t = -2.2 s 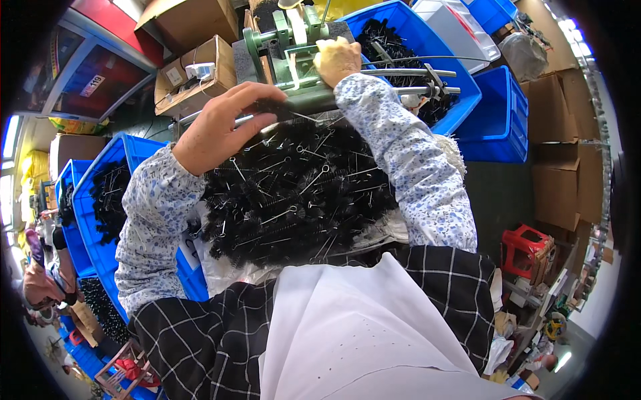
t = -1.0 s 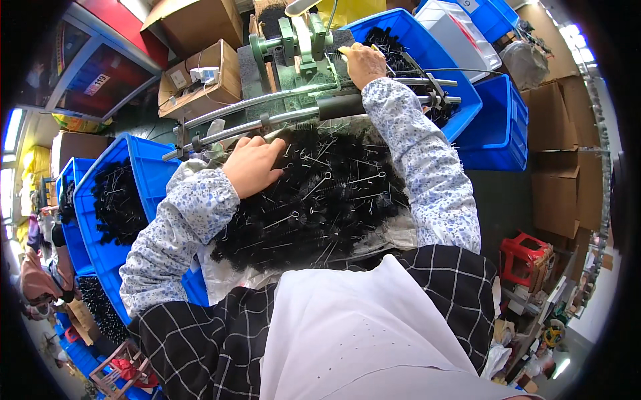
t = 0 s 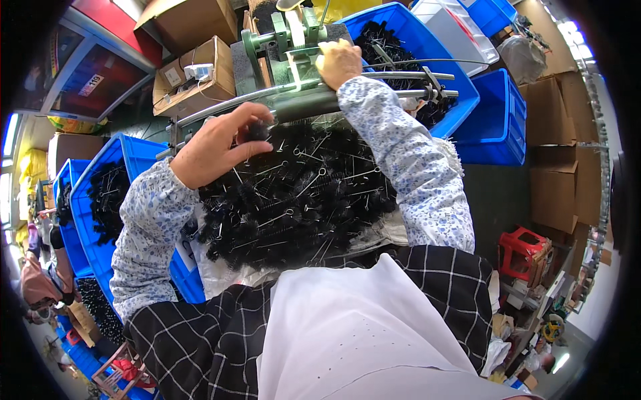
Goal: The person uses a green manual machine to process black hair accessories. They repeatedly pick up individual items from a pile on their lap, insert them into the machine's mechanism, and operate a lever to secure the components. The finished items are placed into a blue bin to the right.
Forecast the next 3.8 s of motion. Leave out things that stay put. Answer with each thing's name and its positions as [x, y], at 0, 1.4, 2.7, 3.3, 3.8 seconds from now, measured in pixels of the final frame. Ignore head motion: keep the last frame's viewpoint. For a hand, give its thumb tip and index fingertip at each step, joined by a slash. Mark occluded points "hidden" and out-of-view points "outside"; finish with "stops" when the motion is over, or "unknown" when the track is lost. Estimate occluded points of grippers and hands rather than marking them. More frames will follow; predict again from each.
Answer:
sliding metal carriage with black grip: [306, 106] [338, 100] [301, 107] [347, 101] [340, 100]
black bristle brush with wire stem: [257, 131] [334, 47] [301, 52] hidden hidden
black bristle brush with wire stem: hidden hidden [258, 124] [301, 105] [335, 47]
left hand: [267, 150]/[267, 127] [279, 179]/[292, 158] [239, 122]/[238, 110] [284, 107]/[282, 96] [284, 133]/[309, 118]
right hand: [319, 57]/[324, 52] [344, 49]/[339, 45] [314, 57]/[319, 52] [381, 29]/[382, 24] [341, 53]/[338, 48]

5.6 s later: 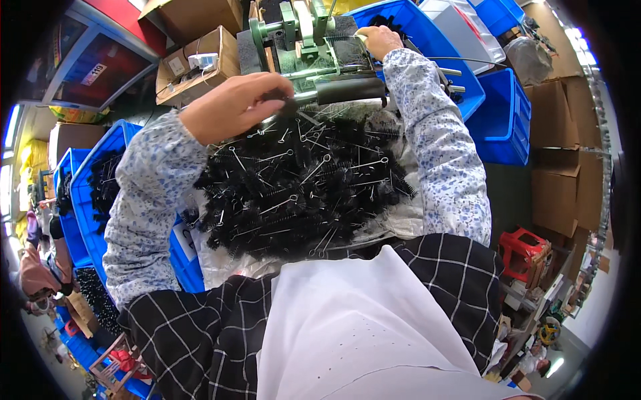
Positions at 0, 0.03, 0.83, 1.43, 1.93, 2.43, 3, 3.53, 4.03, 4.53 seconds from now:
sliding metal carriage with black grip: [350, 91] [351, 91] [341, 91] [341, 91] [340, 92] [325, 94] [349, 91] [340, 91] stops
black bristle brush with wire stem: [286, 106] [289, 102] [336, 37] [331, 37] [339, 39] [323, 38] hidden hidden hidden hidden
black bristle brush with wire stem: hidden hidden hidden [263, 121] [277, 113] [267, 103] [316, 95] [336, 39] [329, 37] [335, 38]
black bristle brush with wire stem: hidden hidden hidden hidden hidden hidden hidden hidden [351, 137] [288, 119]
left hand: [271, 104]/[283, 94] [278, 104]/[288, 93] [292, 171]/[312, 157] [270, 130]/[276, 117] [259, 118]/[261, 106] [246, 107]/[250, 94] [297, 87]/[299, 77] [341, 157]/[342, 142] [338, 150]/[360, 128] [278, 129]/[291, 112]
right hand: [366, 33]/[362, 31] [367, 33]/[363, 32] [350, 43]/[343, 36] [344, 40]/[338, 31] [349, 47]/[353, 38] [337, 46]/[341, 41] [388, 29]/[391, 26] [351, 42]/[345, 34] [342, 41]/[334, 35] [346, 48]/[351, 42]

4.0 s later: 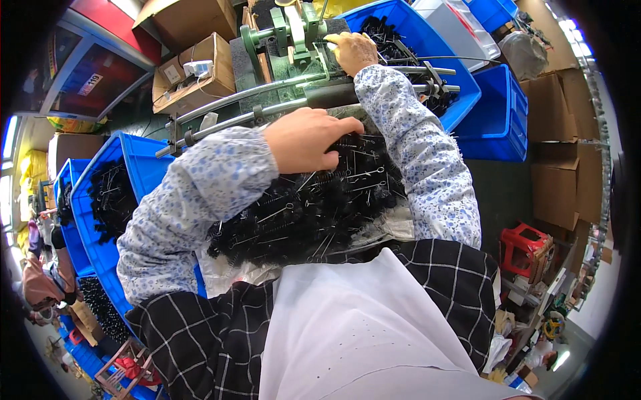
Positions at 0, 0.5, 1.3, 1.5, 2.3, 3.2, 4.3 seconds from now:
black bristle brush with wire stem: [322, 41] [328, 42] [335, 39] hidden hidden hidden hidden
black bristle brush with wire stem: [346, 142] [281, 128] [300, 111] [305, 103] [322, 43] [333, 41] hidden
black bristle brush with wire stem: hidden hidden hidden hidden hidden [248, 150] [283, 115]
left hand: [332, 156]/[354, 133] [271, 139]/[284, 121] [282, 110]/[284, 99] [291, 106]/[292, 94] [244, 202]/[257, 184] [256, 165]/[264, 134] [267, 121]/[272, 106]
right hand: [335, 45]/[327, 38] [339, 51]/[344, 45] [357, 37]/[351, 33] [385, 26]/[384, 19] [333, 45]/[328, 41] [341, 49]/[347, 39] [385, 27]/[382, 21]

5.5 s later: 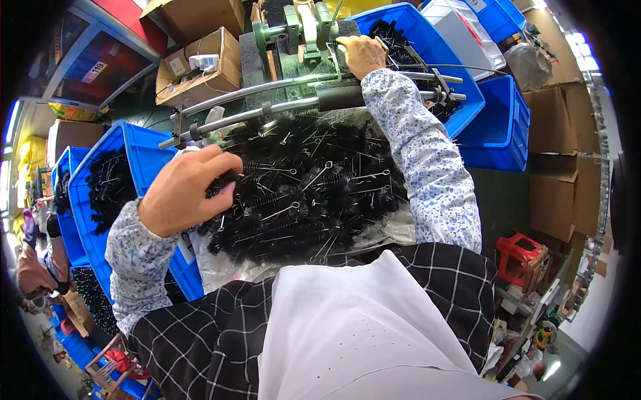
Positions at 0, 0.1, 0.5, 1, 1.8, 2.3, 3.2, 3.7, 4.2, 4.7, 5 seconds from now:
sliding metal carriage with black grip: [344, 98] [343, 97] [345, 97] [307, 102] [345, 99] [346, 96] [346, 97] [346, 97] [299, 104] [351, 97] [348, 99]
black bristle brush with wire stem: [332, 44] [330, 43] [342, 43] [309, 45] hidden hidden hidden hidden hidden hidden hidden
black bristle brush with wire stem: [226, 180] [221, 170] [242, 147] [255, 129] [304, 87] [339, 44] [337, 45] [343, 43] [306, 46] [349, 43] hidden
black bristle brush with wire stem: hidden hidden hidden hidden hidden hidden [232, 150] [249, 141] [253, 140] [268, 127] [289, 108]
left hand: [227, 188]/[232, 170] [227, 181]/[230, 158] [231, 163]/[230, 136] [236, 142]/[250, 119] [287, 108]/[293, 88] [242, 189]/[244, 169] [236, 161]/[242, 141] [242, 153]/[252, 132] [241, 149]/[253, 134] [240, 135]/[248, 119] [268, 113]/[271, 99]
right hand: [343, 45]/[337, 41] [342, 45]/[335, 39] [353, 53]/[360, 41] [326, 52]/[329, 50] [326, 79]/[317, 75] [354, 45]/[347, 41] [350, 45]/[344, 39] [352, 50]/[358, 36] [322, 53]/[326, 49] [366, 40]/[362, 37] [377, 36]/[376, 28]

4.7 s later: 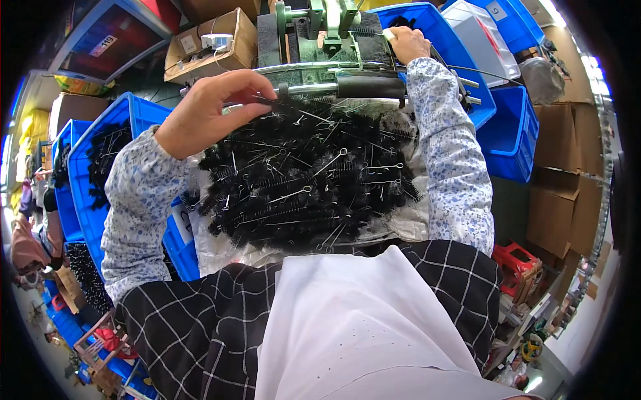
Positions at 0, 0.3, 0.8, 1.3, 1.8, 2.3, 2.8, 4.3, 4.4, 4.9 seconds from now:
sliding metal carriage with black grip: [370, 87] [372, 87] [364, 87] [361, 87] [362, 87] [343, 85] [371, 87] [363, 87] [350, 87] [355, 87]
black bristle brush with wire stem: [287, 106] [311, 89] [363, 36] [357, 35] [362, 33] [340, 33] hidden hidden hidden hidden
black bristle brush with wire stem: hidden hidden hidden [240, 141] [241, 111] [259, 101] [302, 99] [362, 34] [350, 31] [356, 33]
left hand: [257, 111]/[268, 95] [288, 92]/[293, 78] [238, 149]/[241, 126] [236, 146]/[243, 129] [228, 115]/[230, 97] [241, 103]/[243, 85] [285, 99]/[291, 86] [295, 147]/[296, 127] [297, 148]/[298, 127] [286, 134]/[282, 118]
right hand: [388, 34]/[385, 30] [402, 31]/[402, 23] [376, 39]/[370, 33] [376, 39]/[365, 33] [373, 45]/[378, 34] [355, 43]/[360, 36] [424, 30]/[421, 24] [374, 45]/[380, 36] [366, 43]/[371, 38] [368, 42]/[372, 39]

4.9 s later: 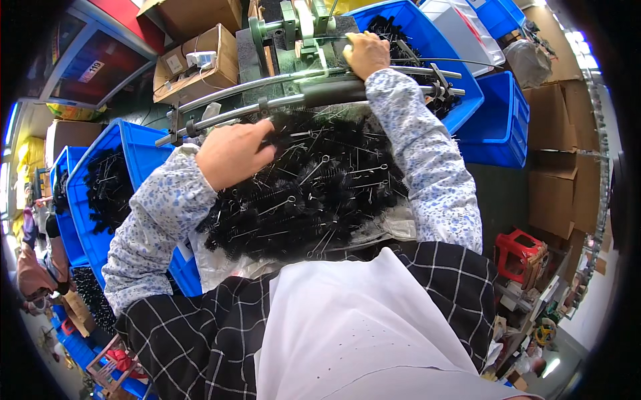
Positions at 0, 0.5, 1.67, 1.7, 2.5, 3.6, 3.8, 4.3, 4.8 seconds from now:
sliding metal carriage with black grip: [335, 93] [347, 93] [342, 93] [342, 94] [374, 87] [339, 92] [341, 93] [344, 93] [299, 97]
black bristle brush with wire stem: [280, 134] [298, 108] [340, 40] [339, 41] hidden hidden hidden hidden hidden
black bristle brush with wire stem: hidden hidden hidden hidden [320, 110] [334, 38] [334, 40] [342, 38] [304, 43]
left hand: [269, 148]/[264, 133] [284, 117]/[280, 106] [291, 142]/[293, 121] [290, 143]/[295, 121] [316, 127]/[327, 103] [274, 163]/[281, 137] [272, 166]/[277, 136] [258, 160]/[259, 136] [261, 136]/[266, 122]
right hand: [344, 46]/[349, 42] [387, 29]/[387, 18] [350, 47]/[354, 35] [351, 47]/[355, 37] [372, 39]/[372, 32] [348, 43]/[342, 38] [348, 44]/[341, 39] [355, 49]/[362, 38] [319, 50]/[323, 42]

